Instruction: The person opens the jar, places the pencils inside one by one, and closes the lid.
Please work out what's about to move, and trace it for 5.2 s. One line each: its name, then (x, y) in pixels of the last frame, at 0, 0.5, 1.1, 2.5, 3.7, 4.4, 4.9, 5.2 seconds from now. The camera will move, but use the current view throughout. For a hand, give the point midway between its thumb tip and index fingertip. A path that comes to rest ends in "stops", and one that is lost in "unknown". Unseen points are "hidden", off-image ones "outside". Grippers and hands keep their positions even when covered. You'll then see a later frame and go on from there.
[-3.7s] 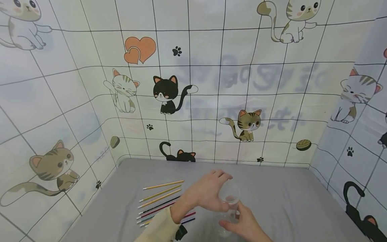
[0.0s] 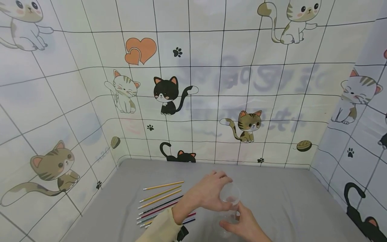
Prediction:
clear plastic jar lid: (230, 192) (230, 192) (226, 191) (195, 209) (200, 235) (203, 240) outside outside
left hand: (235, 193) (235, 192) (232, 190) (209, 209) outside outside outside outside

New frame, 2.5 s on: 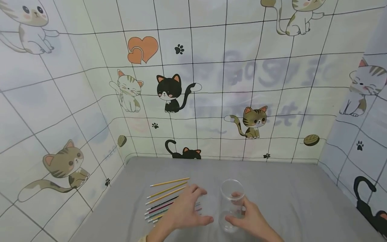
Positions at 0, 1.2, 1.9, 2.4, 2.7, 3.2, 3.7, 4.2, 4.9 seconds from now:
clear plastic jar lid: (199, 206) (204, 231) (208, 236) (209, 241) outside outside stops
left hand: (213, 206) (220, 240) outside outside outside (204, 208) (189, 207) (188, 214) (189, 217)

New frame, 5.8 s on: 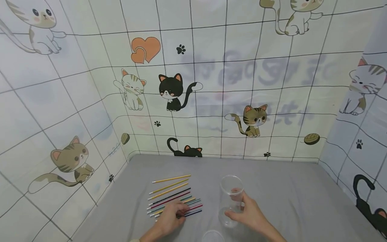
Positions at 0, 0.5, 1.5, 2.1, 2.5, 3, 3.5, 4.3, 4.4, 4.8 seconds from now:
dark navy pencil: (178, 218) (178, 219) (189, 197) (213, 169) (229, 159) (238, 165) (235, 181) (233, 185) (234, 187) (234, 198)
left hand: (190, 215) (191, 216) (198, 191) (220, 163) (235, 154) (245, 161) (243, 174) (243, 177) (243, 177) (243, 180)

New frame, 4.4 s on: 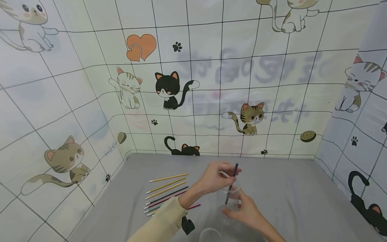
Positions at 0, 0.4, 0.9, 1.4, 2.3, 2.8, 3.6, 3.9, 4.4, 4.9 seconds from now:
dark navy pencil: (231, 186) (231, 197) (235, 199) (227, 196) stops
left hand: (241, 176) (241, 178) (240, 178) (218, 168) (201, 184) (189, 193) (183, 205) stops

